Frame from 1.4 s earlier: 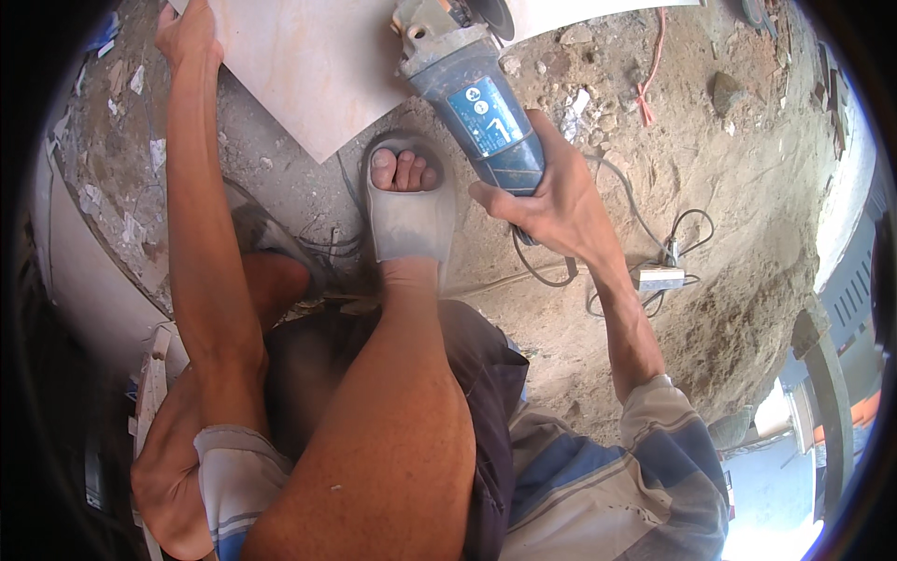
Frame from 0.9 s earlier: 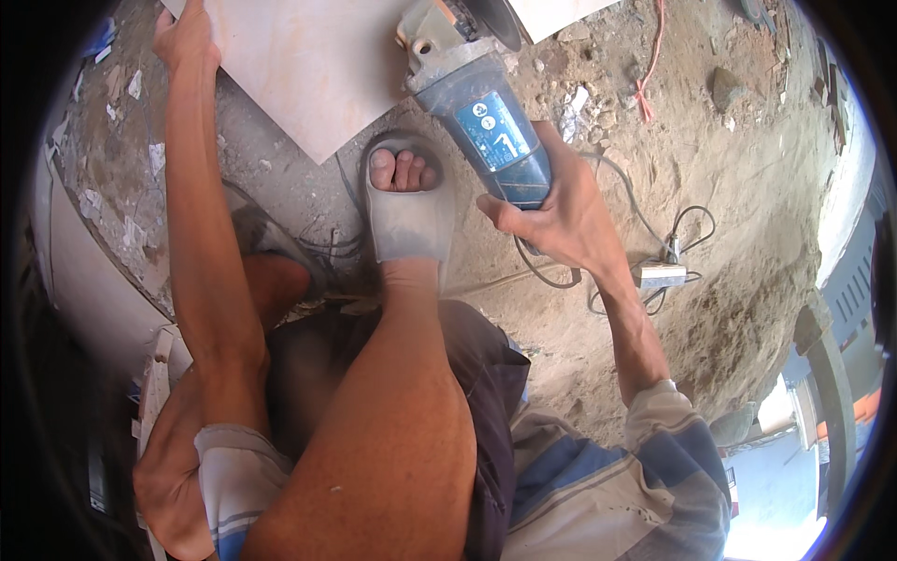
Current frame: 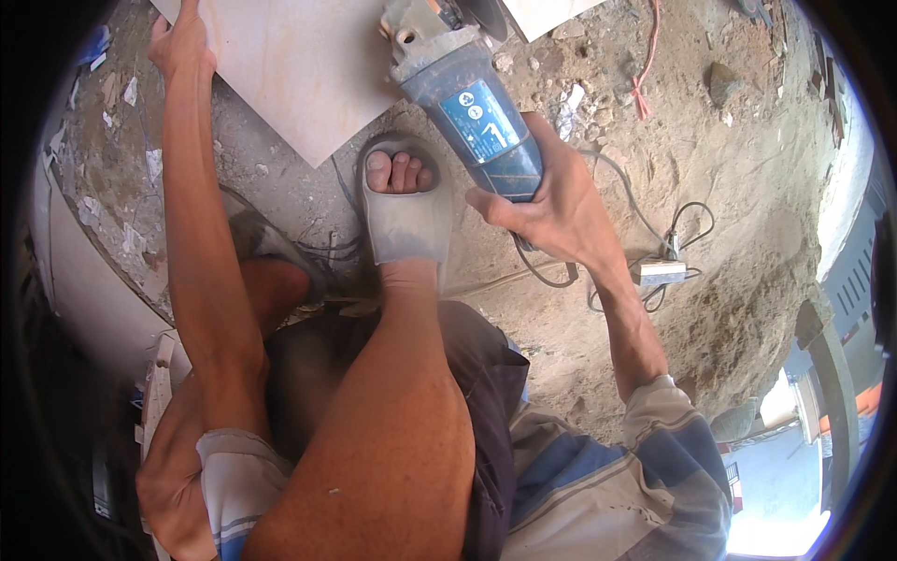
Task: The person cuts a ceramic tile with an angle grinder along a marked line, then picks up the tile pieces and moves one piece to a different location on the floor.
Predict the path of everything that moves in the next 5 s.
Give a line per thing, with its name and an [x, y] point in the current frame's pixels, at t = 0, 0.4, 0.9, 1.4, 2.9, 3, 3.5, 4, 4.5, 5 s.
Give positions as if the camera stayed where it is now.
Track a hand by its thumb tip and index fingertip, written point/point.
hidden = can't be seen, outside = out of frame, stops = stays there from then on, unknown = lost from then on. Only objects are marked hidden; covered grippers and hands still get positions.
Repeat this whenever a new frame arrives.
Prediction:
blue angle grinder: [468, 101] [472, 108] [477, 114] [482, 151] [699, 110] [700, 95] [693, 48] [693, 55] [693, 60] [706, 68]
left hand: outside/[179, 5] outside/[178, 6] outside/[181, 2] outside [541, 90]/[526, 40] [422, 1]/outside unknown
right hand: [475, 200]/[499, 138] [481, 205]/[502, 144] [485, 210]/[505, 152] [490, 246]/[513, 173] [632, 149]/[679, 157] [644, 129]/[686, 139] [654, 78]/[687, 88] [652, 81]/[685, 93] [650, 84]/[688, 95] [663, 91]/[704, 102]

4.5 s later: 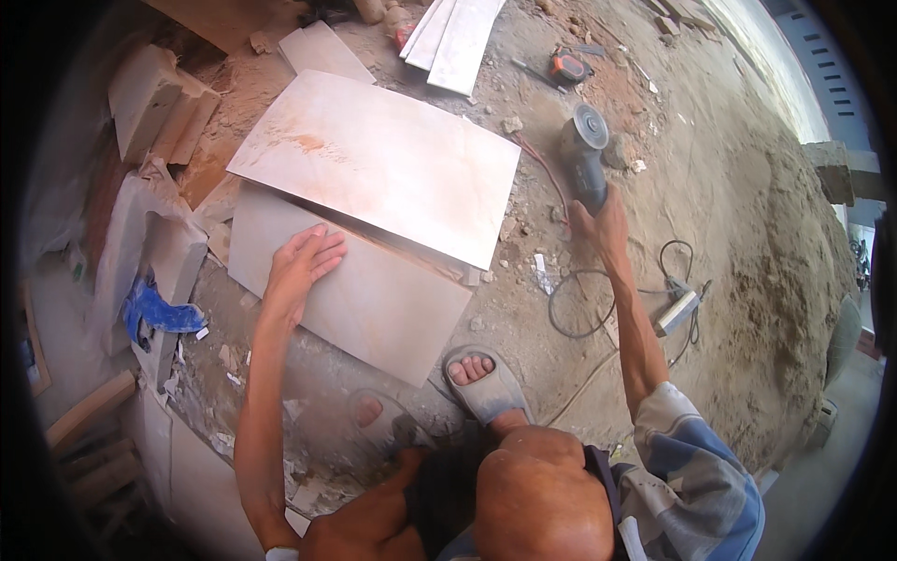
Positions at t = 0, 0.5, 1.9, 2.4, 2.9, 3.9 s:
blue angle grinder: [587, 157] [597, 153] [608, 165] stops
large cream tile piece with dust stain: [381, 163] [381, 163] [365, 142] [353, 103] [343, 23] outside
left hand: [317, 228]/[325, 230] [326, 230]/[331, 227] [238, 121]/[250, 126] [237, 109]/[241, 112] [264, 111]/[267, 105] [231, 285]/[213, 288]
right hand: [578, 203]/[604, 182] [589, 198]/[615, 177] [496, 185]/[496, 188] [454, 131]/[460, 138] outside unknown

